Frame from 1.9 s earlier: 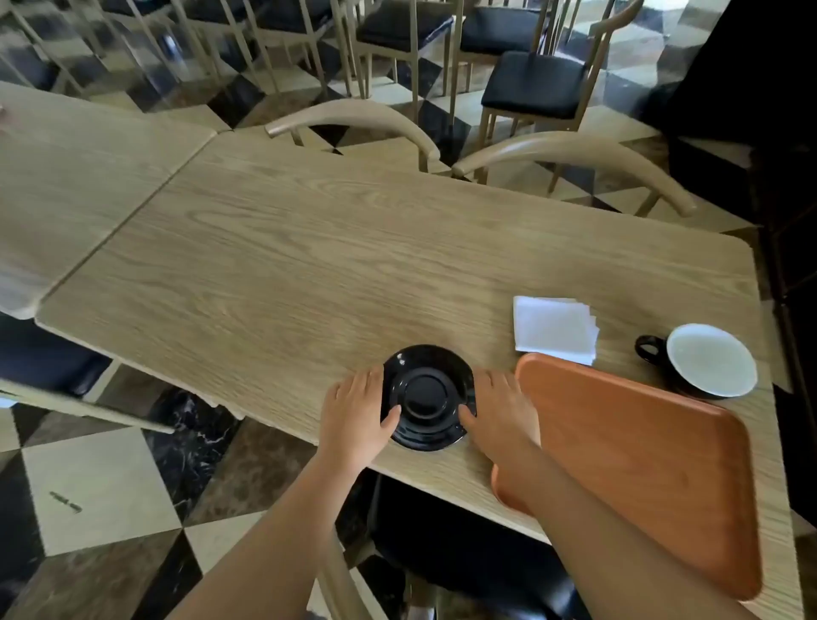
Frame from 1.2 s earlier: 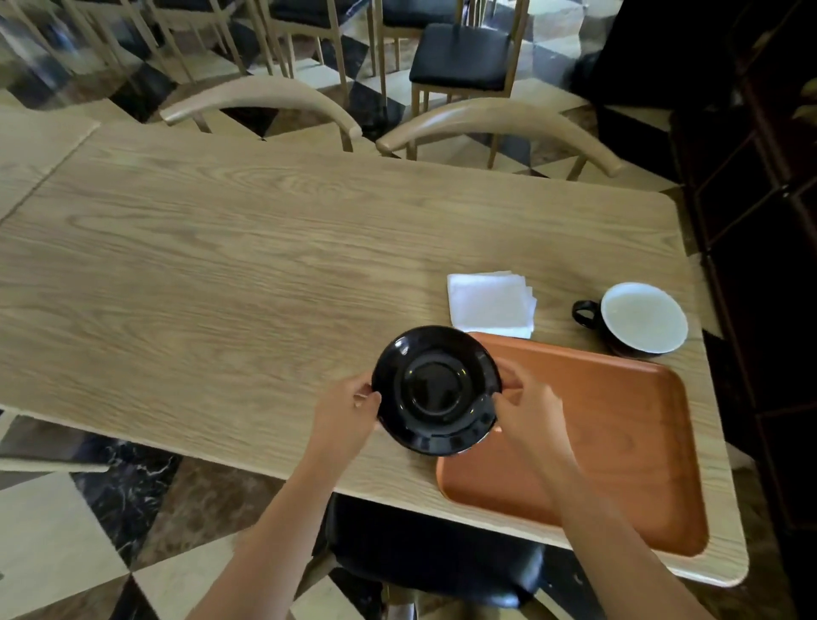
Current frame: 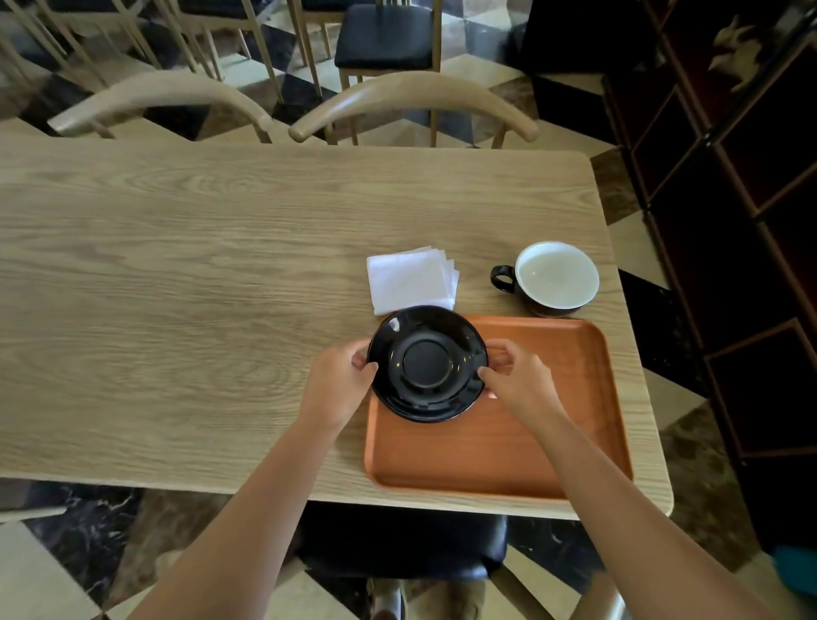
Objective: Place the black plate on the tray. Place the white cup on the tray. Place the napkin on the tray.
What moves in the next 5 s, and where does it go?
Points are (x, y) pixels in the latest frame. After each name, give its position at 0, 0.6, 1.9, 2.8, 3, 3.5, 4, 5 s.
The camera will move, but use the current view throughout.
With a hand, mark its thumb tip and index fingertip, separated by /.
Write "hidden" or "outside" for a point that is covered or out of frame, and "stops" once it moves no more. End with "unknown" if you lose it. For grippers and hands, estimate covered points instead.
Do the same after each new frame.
white cup with black exterior: (555, 277) (555, 277) (572, 337) stops
folded white napkin: (411, 280) (411, 280) (411, 280) (411, 280) (412, 279) (412, 273) (438, 242) (564, 439)
left hand: (374, 359)/(378, 337) (501, 304)/(506, 257) (543, 376)/(535, 345) (399, 275)/(387, 253) (372, 277)/(359, 279) (374, 286)/(379, 275) (392, 262)/(391, 254) (522, 459)/(533, 435)
right hand: (480, 368)/(478, 345) (583, 318)/(582, 273) (602, 381)/(609, 356) (482, 272)/(483, 257) (445, 276)/(461, 282) (444, 270)/(446, 259) (476, 240)/(482, 208) (601, 460)/(588, 438)

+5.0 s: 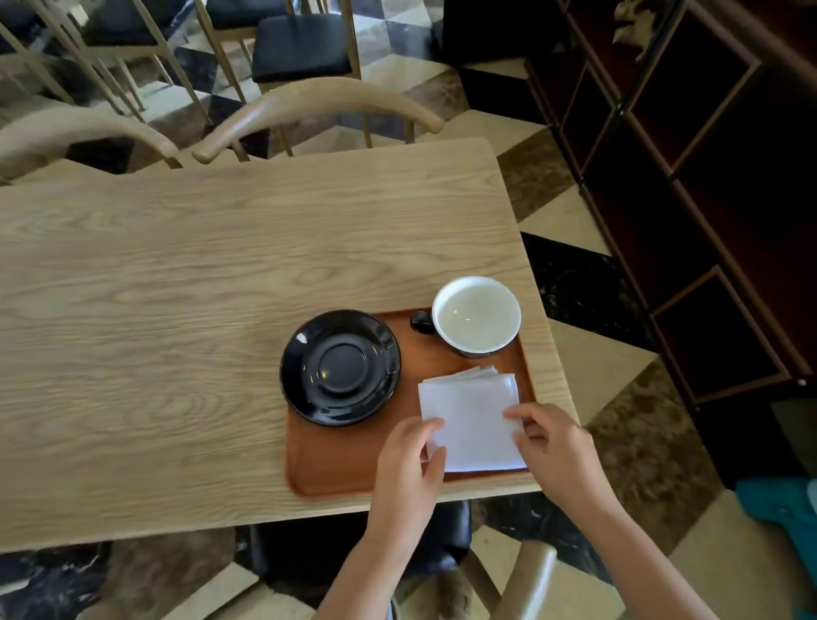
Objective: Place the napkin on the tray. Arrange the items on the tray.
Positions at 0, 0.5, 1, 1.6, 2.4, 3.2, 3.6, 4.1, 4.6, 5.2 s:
black plate: (341, 367) (341, 367) (341, 367) (338, 369) (342, 395) (343, 387) stops
white cup with black exterior: (475, 316) (475, 316) (475, 316) (475, 316) (475, 316) (474, 316) (458, 327) stops
left hand: (438, 446)/(446, 421) (471, 484)/(456, 434) (464, 505)/(454, 445) (357, 467)/(345, 415) (365, 492)/(355, 432) (445, 326)/(441, 295) (418, 332)/(420, 303) (416, 342)/(399, 300) (474, 479)/(484, 442) (454, 479)/(472, 446)
right hand: (515, 433)/(500, 414) (502, 450)/(501, 419) (501, 444)/(496, 423) (398, 439)/(385, 400) (407, 464)/(396, 425) (510, 319)/(505, 284) (507, 325)/(480, 298) (505, 335)/(493, 304) (509, 466)/(496, 419) (503, 481)/(489, 430)

